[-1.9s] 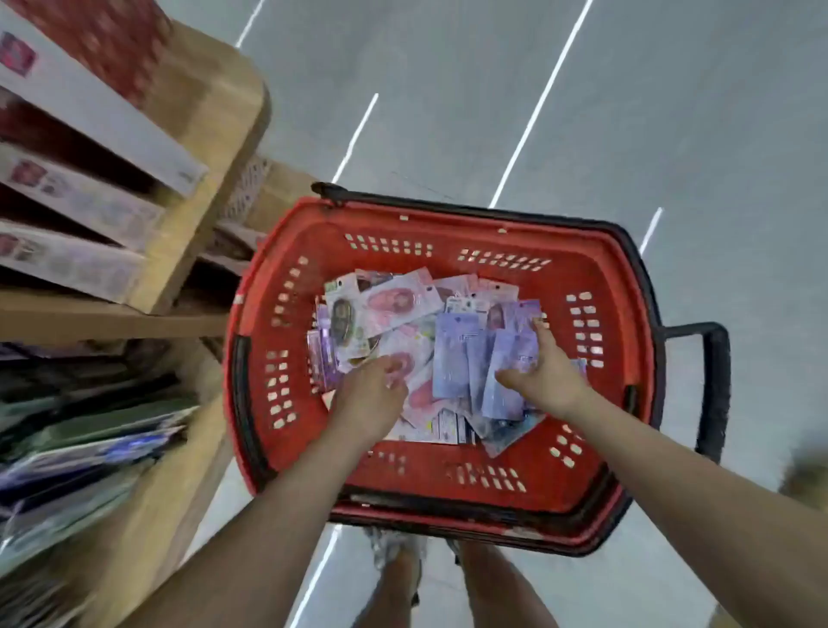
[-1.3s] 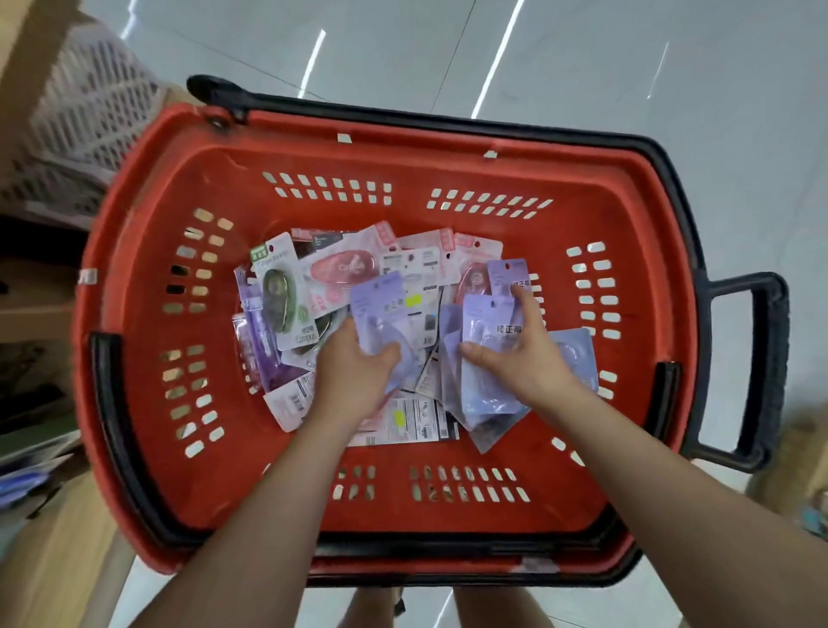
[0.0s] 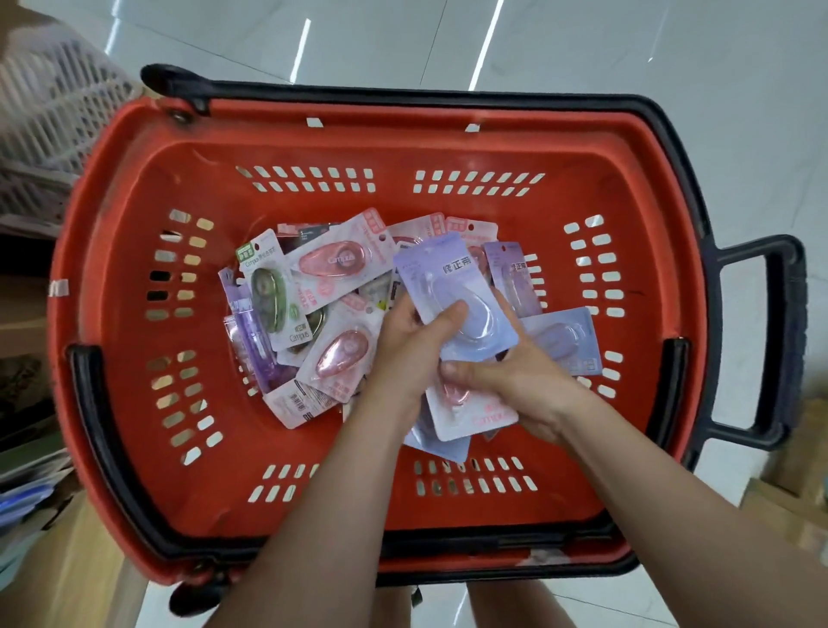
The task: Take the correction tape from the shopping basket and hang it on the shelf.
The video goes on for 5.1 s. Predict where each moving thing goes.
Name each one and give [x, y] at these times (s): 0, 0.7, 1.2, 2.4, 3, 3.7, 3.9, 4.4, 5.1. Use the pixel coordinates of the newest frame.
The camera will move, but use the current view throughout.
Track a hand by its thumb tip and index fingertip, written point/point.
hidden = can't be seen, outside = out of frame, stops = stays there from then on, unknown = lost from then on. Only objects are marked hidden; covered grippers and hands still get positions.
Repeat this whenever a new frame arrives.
purple correction tape pack: [455, 298] [451, 276] [430, 323] hidden hidden hidden hidden hidden hidden
green correction tape pack: hidden [423, 259] [442, 456] hidden hidden hidden hidden hidden hidden
pink correction tape pack: [466, 395] [534, 341] [523, 311] hidden hidden hidden hidden hidden hidden
purple correction tape pack: [437, 438] [498, 399] [499, 468] hidden hidden hidden hidden hidden hidden
left hand: [458, 309]/[452, 288] [440, 303]/[438, 285] [422, 323]/[407, 280] unknown
right hand: [441, 371]/[454, 302] [508, 343]/[560, 266] [492, 266]/[503, 199] unknown

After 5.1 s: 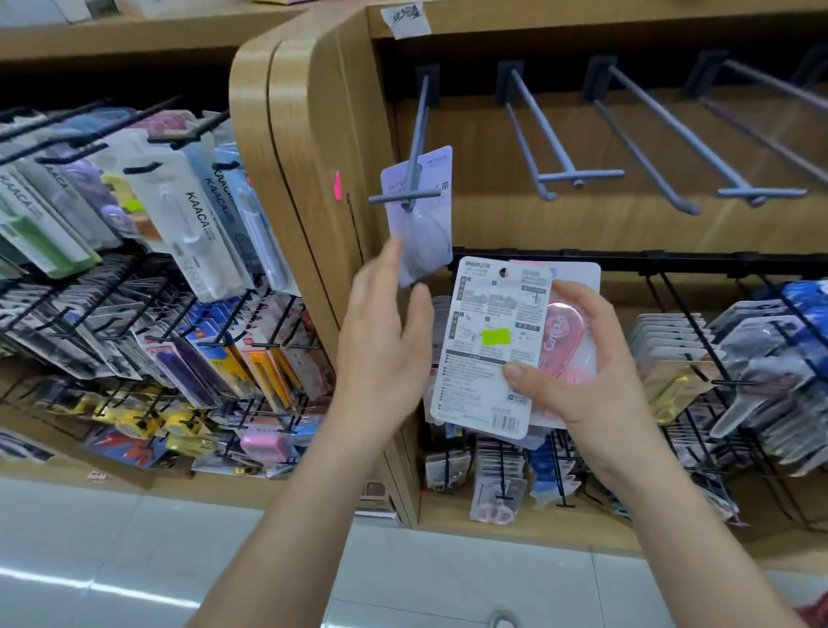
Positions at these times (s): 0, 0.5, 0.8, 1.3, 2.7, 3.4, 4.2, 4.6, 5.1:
green correction tape pack: [492, 347] [501, 336] [480, 360] [468, 381] [549, 284] [519, 238] [524, 211] stops
pink correction tape pack: [561, 341] [530, 356] [534, 407] [568, 357] [646, 364] [624, 368] [581, 320] [649, 298] [619, 246]
purple correction tape pack: hidden hidden hidden hidden hidden hidden [702, 371] [751, 362] [768, 356]
purple correction tape pack: hidden [496, 425] [495, 442] [544, 433] [604, 442] [578, 433] [680, 465] [713, 460] [736, 445]
left hand: [428, 282]/[402, 227] [421, 361]/[455, 307] [399, 375]/[453, 329] [479, 375]/[464, 342] [570, 292]/[556, 184] [522, 256]/[496, 186] [597, 357]/[580, 333] [674, 324]/[650, 294] [627, 287]/[620, 210]
right hand: [492, 379]/[541, 291] [522, 332]/[523, 301] [522, 337]/[508, 319] [571, 329]/[558, 309] [686, 359]/[638, 321] [633, 363]/[621, 333] [675, 394]/[687, 323] [728, 377]/[712, 334] [749, 365]/[808, 297]

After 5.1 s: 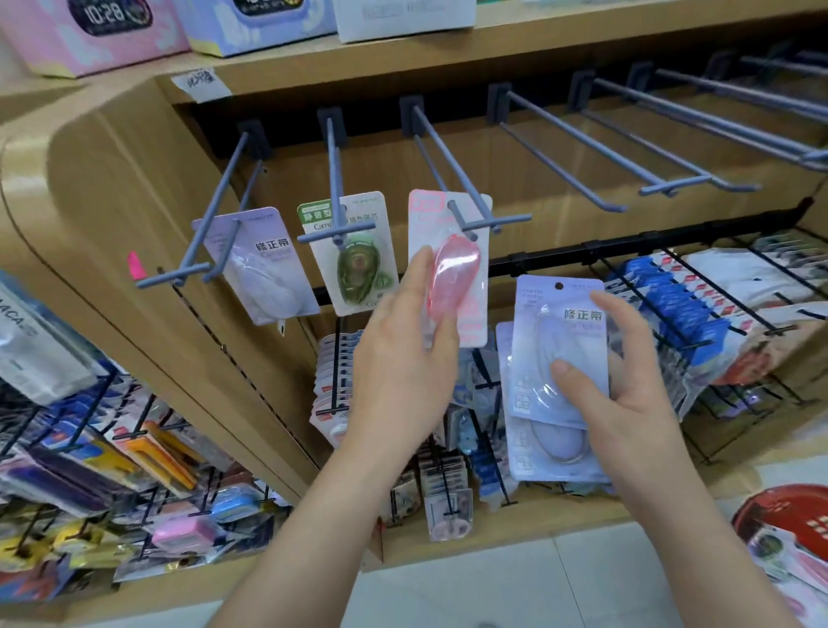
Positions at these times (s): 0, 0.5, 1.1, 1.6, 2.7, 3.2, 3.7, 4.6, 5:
pink correction tape pack: [449, 268] [439, 219] [439, 219] [439, 219] [439, 219] [439, 219] [439, 219] hidden hidden
purple correction tape pack: [559, 352] [476, 360] [263, 366] [242, 342] [199, 281] [199, 281] hidden hidden hidden
purple correction tape pack: [554, 438] [509, 467] [407, 413] [361, 407] [264, 396] [251, 341] [252, 295] hidden hidden
left hand: [451, 308]/[428, 240] [476, 325]/[476, 323] [270, 377]/[254, 338] [230, 332]/[224, 308] [226, 344]/[230, 336] [193, 291]/[210, 278] [242, 306]/[213, 269] [552, 576]/[564, 573] outside
right hand: [549, 363]/[582, 293] [484, 396]/[486, 328] [400, 438]/[390, 398] [355, 421]/[348, 382] [283, 424]/[281, 395] [288, 377]/[283, 370] [357, 388]/[344, 371] outside outside

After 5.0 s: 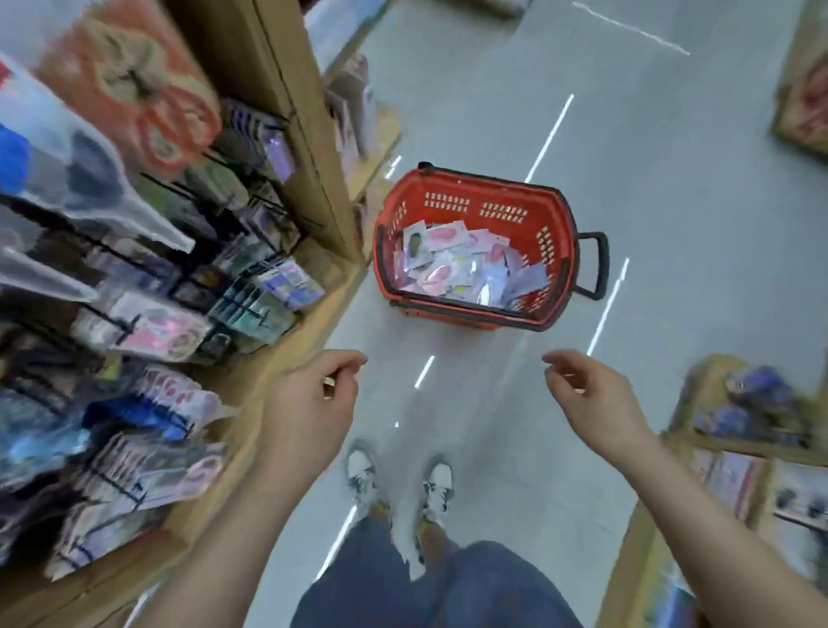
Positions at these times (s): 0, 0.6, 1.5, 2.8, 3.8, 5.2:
purple correction tape pack: hidden [493, 249] [483, 268] [469, 258] [464, 244] [404, 43]
purple correction tape pack: hidden hidden hidden hidden [497, 241] outside
left hand: [344, 369]/[363, 360] [452, 250]/[457, 246] [485, 259]/[479, 251] [472, 240]/[471, 242] [464, 233]/[457, 230] [358, 36]/[352, 40]
right hand: [551, 378]/[541, 364] [534, 271]/[532, 255] [515, 282]/[519, 275] [496, 254]/[498, 240] [489, 245]/[507, 215] [427, 11]/outside

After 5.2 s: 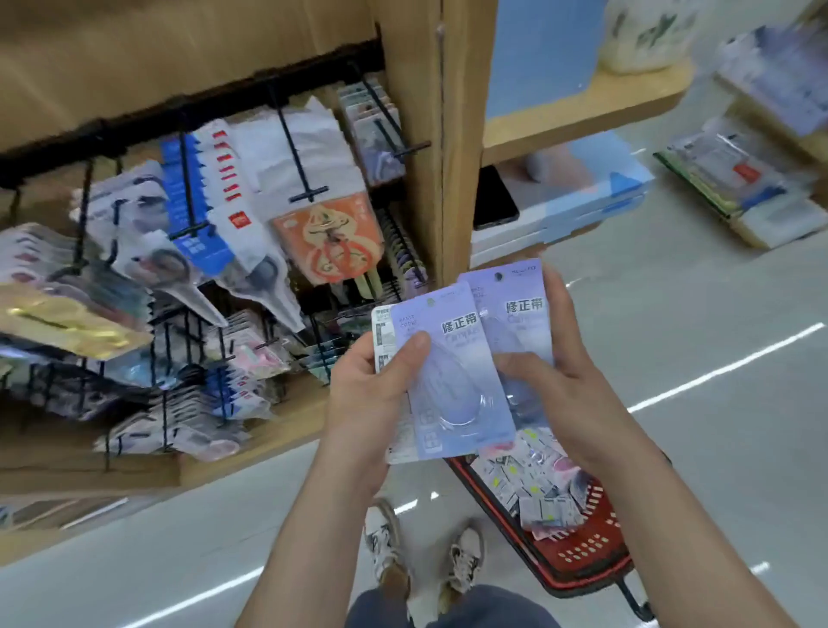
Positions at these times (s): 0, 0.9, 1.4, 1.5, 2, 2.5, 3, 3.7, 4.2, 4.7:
blue correction tape pack: [392, 385] outside outside outside outside outside outside outside outside outside
purple correction tape pack: [452, 372] outside outside outside hidden outside outside outside outside outside
purple correction tape pack: [515, 334] outside outside outside outside outside outside outside outside outside
left hand: [426, 341]/[428, 332] outside outside outside outside outside outside outside outside outside
right hand: [496, 350]/[531, 257] outside outside outside outside outside outside outside outside outside

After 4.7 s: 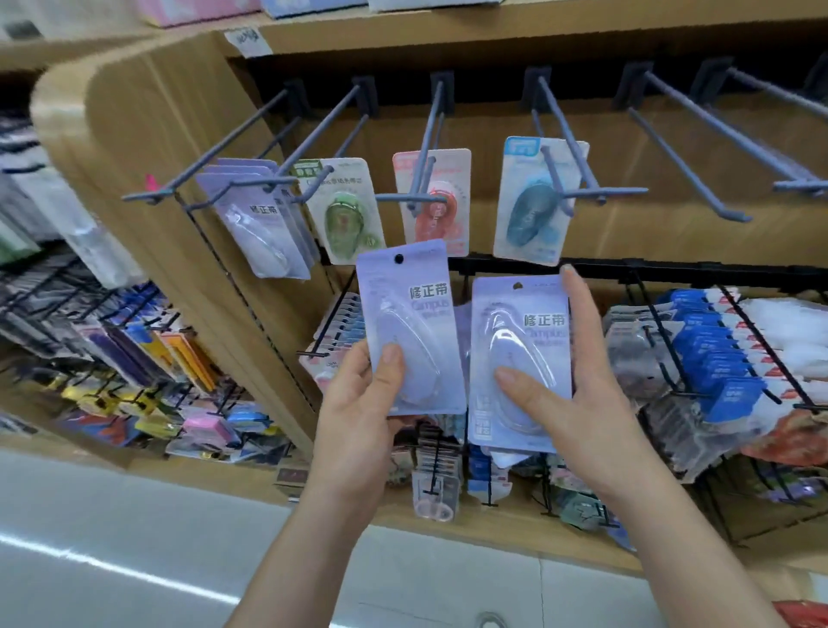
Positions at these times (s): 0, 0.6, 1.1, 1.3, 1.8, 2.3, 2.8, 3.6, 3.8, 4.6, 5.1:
purple correction tape pack: [411, 328] [196, 283] [196, 270] [207, 246] [176, 222] [176, 222] [176, 222] hidden hidden hidden hidden
purple correction tape pack: [520, 363] [329, 348] [314, 341] [308, 334] [291, 356] [212, 345] [200, 280] [211, 257] [221, 250] [169, 212] [169, 212]
purple correction tape pack: hidden [279, 334] [271, 336] [266, 326] [254, 343] [298, 389] [298, 344] [324, 320] [306, 314] [197, 319] [211, 276]
purple correction tape pack: hidden hidden hidden hidden hidden [288, 458] [304, 421] [305, 388] [291, 393] [183, 405] [212, 375]
left hand: [399, 352]/[412, 328] [209, 296]/[223, 282] [205, 283]/[219, 271] [214, 246]/[212, 263] [235, 301]/[239, 302] [200, 320]/[232, 310] [196, 257]/[200, 237] [211, 231]/[172, 215] [231, 250]/[211, 214] [183, 260]/[191, 268] [189, 210]/[199, 213]
right hand: [504, 374]/[566, 268] [320, 363]/[368, 252] [302, 361]/[321, 292] [303, 346]/[310, 306] [283, 370]/[296, 338] [267, 411]/[292, 357] [292, 363]/[318, 297] [323, 318]/[333, 285] [305, 319]/[319, 305] [192, 352]/[210, 317] [215, 314]/[238, 315]

